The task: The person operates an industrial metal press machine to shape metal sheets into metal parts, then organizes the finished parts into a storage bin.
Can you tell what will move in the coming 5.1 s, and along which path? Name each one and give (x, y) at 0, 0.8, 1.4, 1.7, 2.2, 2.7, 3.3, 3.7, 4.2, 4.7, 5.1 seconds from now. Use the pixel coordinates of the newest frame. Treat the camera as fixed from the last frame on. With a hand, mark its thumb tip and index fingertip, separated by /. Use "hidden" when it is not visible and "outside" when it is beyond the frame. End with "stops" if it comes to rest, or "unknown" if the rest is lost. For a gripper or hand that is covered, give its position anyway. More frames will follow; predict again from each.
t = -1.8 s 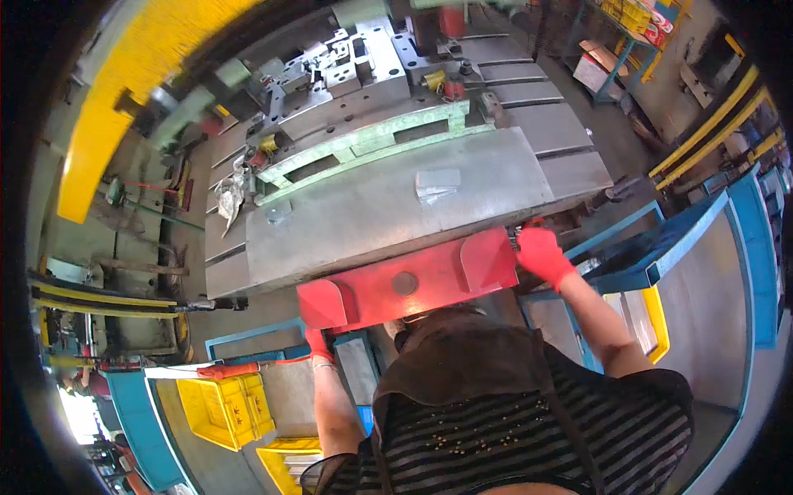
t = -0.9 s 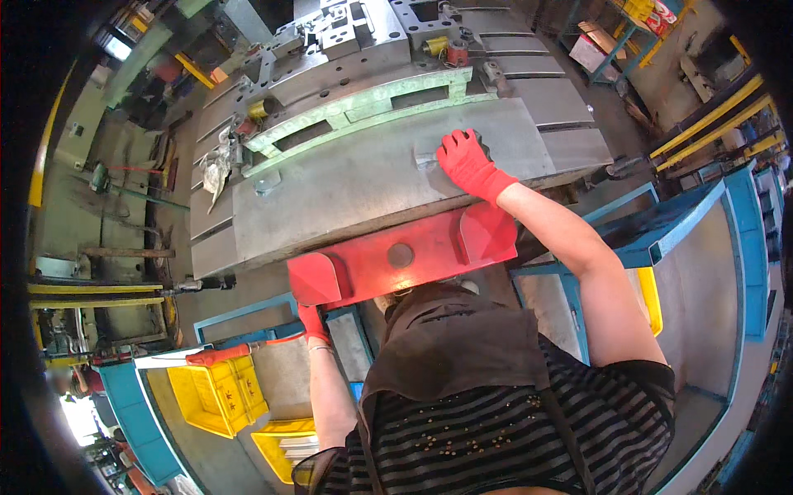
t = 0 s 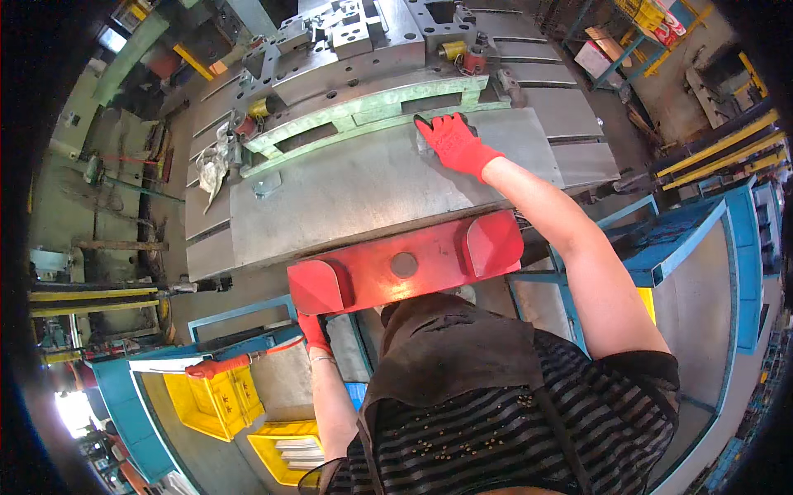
small stamped metal part: (348, 11) (348, 11) (348, 11) (348, 11) (351, 13) (305, 144) (311, 195) stops
small rectangular metal sheet: (436, 136) (444, 131) (439, 132) (445, 123) (475, 189) (463, 186) (349, 8) outside (340, 3) (358, 6) (358, 6)
left hand: (312, 298)/(306, 290) (315, 295)/(310, 288) (309, 298)/(306, 291) (280, 290)/(263, 284) (331, 31)/(313, 24) (292, 149)/(278, 147) (306, 220)/(294, 213) (288, 272)/(275, 264) (284, 276)/(273, 268) (285, 298)/(275, 292) (313, 298)/(308, 289)
right hand: (445, 145)/(424, 121) (461, 138)/(454, 124) (457, 143)/(455, 136) (460, 135)/(462, 126) (489, 201)/(490, 196) (489, 186)/(484, 184) (368, 25)/(358, 15) (346, 16)/(345, 13) (352, 23)/(345, 19) (407, 64)/(396, 44) (533, 244)/(534, 238)

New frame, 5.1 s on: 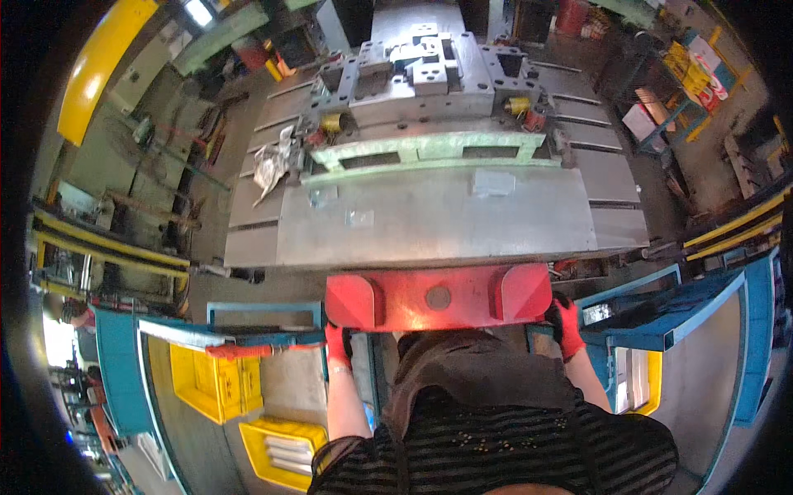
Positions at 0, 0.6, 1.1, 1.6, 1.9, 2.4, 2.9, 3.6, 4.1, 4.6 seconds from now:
small rectangular metal sheet: (430, 47) (430, 47) (430, 47) (430, 47) (430, 47) (430, 47) (430, 47) (367, 176) (361, 222) (357, 216)
small rectangular metal sheet: hidden hidden hidden (486, 185) (486, 185) (486, 184) (517, 230) (528, 267) (478, 198) (401, 52)
left hand: (340, 318)/(336, 309) (337, 307)/(336, 301) (328, 312)/(330, 302) (342, 314)/(338, 306) (340, 320)/(335, 312) (330, 319)/(332, 318) (361, 120)/(346, 98) (349, 177)/(337, 167) (349, 227)/(336, 226) (348, 227)/(331, 225)
right hand: (555, 299)/(557, 294) (522, 307)/(532, 297) (522, 304)/(528, 294) (510, 210)/(518, 180) (496, 198)/(490, 177) (497, 188)/(496, 179) (523, 240)/(527, 225) (534, 271)/(534, 259) (493, 212)/(493, 195) (411, 59)/(410, 57)

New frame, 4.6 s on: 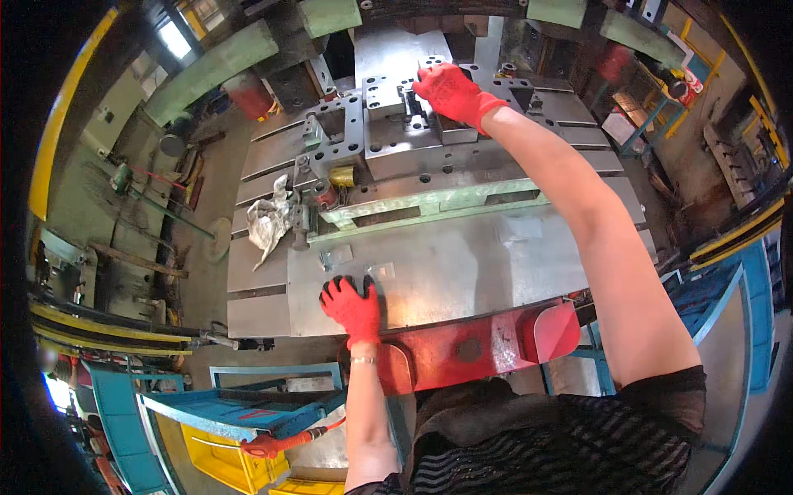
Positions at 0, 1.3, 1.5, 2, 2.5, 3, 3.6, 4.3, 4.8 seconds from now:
small rectangular metal sheet: (416, 84) (449, 85) stops
small rectangular metal sheet: hidden hidden hidden hidden hidden (510, 225) (510, 224) (507, 223) (536, 263)
left hand: (366, 284)/(347, 283) (329, 394)/(317, 391) (355, 381)/(351, 375) (357, 364)/(351, 357) (354, 363)/(350, 355) (352, 373)/(346, 365) (362, 378)/(360, 373) (332, 376)/(314, 369) (402, 120)/(385, 101)
right hand: (425, 92)/(423, 89) (577, 247)/(581, 228) (578, 319)/(579, 313) (540, 338)/(543, 328) (539, 341)/(546, 325) (566, 268)/(572, 255) (520, 235)/(515, 218) (516, 233)/(514, 224) (546, 272)/(551, 263)

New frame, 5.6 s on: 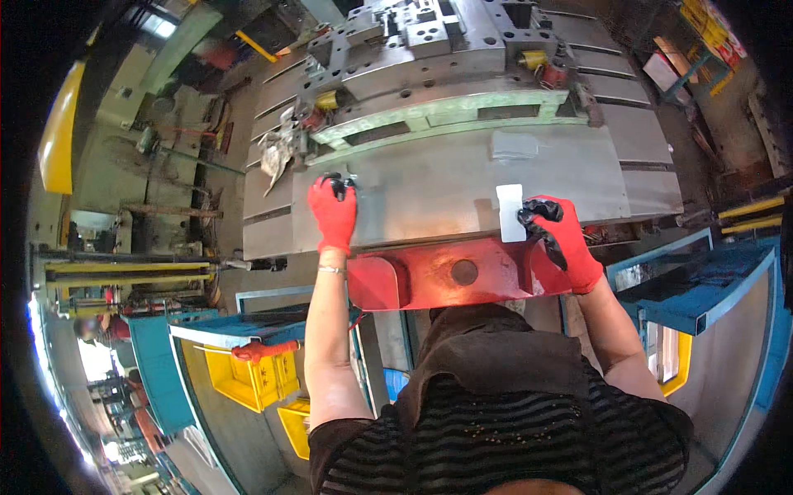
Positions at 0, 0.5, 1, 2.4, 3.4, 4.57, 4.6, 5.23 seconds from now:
small rectangular metal sheet: (356, 183) (361, 197) (370, 191) stops
small rectangular metal sheet: (511, 212) (460, 113) (395, 2) (391, 7) (399, 2) (419, 6) stops
left hand: (348, 184)/(338, 181) (355, 207)/(335, 202) (340, 290)/(325, 282) (349, 307)/(333, 299) (348, 307)/(335, 299) (354, 308)/(351, 303) (356, 305)/(356, 299) (364, 282)/(360, 274)
right hand: (529, 213)/(526, 203) (479, 127)/(478, 105) (402, 15)/(403, 14) (399, 21)/(396, 17) (408, 11)/(394, 5) (549, 119)/(542, 91) (570, 147)/(569, 123) (555, 264)/(570, 250)

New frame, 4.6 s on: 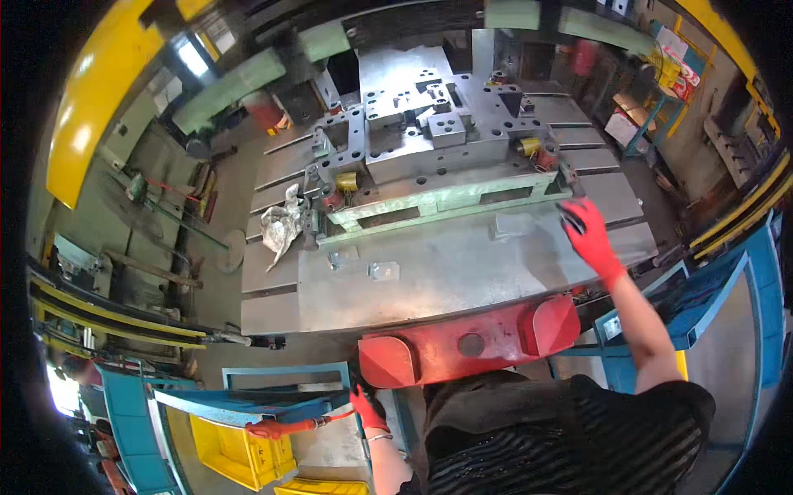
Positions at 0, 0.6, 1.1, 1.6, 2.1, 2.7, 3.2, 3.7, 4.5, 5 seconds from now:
small rectangular metal sheet: (439, 95) (439, 95) (439, 95) (439, 95) (439, 95) (439, 95) (439, 95) (415, 99) (385, 270) (386, 272)
small rectangular metal sheet: hidden hidden hidden (503, 221) (503, 221) (507, 220) (512, 227) (501, 228) (508, 221) (430, 95)
left hand: (359, 384)/(357, 378) (364, 361)/(358, 354) (363, 360)/(357, 351) (364, 367)/(359, 358) (369, 373)/(363, 364) (337, 349)/(325, 339) (374, 180)/(363, 152) (394, 97)/(379, 95) (375, 275)/(357, 267) (378, 279)/(356, 272)
right hand: (562, 221)/(561, 200) (549, 327)/(560, 313) (547, 330)/(559, 313) (570, 314)/(572, 303) (518, 239)/(516, 216) (527, 223)/(523, 215) (526, 239)/(522, 225) (521, 223)/(518, 217) (521, 234)/(519, 219) (442, 122)/(432, 111)

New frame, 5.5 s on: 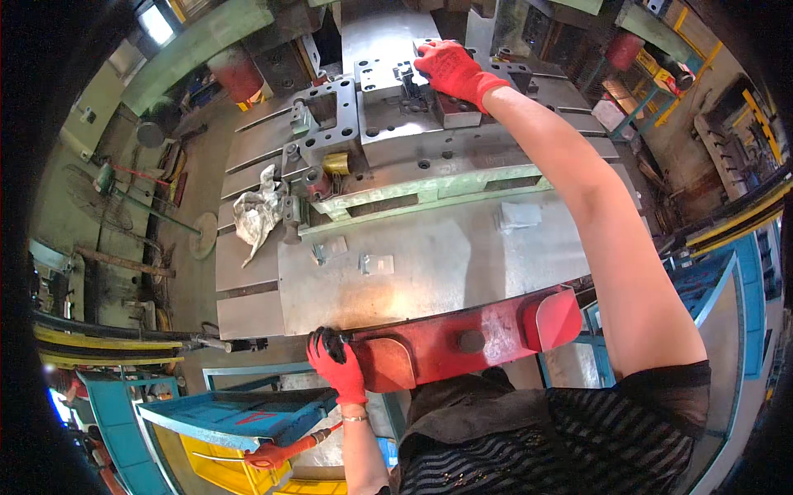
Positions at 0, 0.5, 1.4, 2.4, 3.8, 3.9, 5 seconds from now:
small rectangular metal sheet: (423, 52) (421, 53) (418, 61) (456, 71) stops
left hand: (342, 343)/(326, 331) (343, 349)/(323, 337) (339, 354)/(324, 346) (365, 375)/(355, 365) (344, 356)/(347, 351) (344, 362)/(347, 358) (320, 279)/(304, 262)
right hand: (430, 77)/(428, 69) (433, 75)/(431, 71) (423, 79)/(422, 77) (582, 306)/(586, 294) (547, 315)/(552, 307) (553, 320)/(557, 310) (531, 221)/(528, 211)

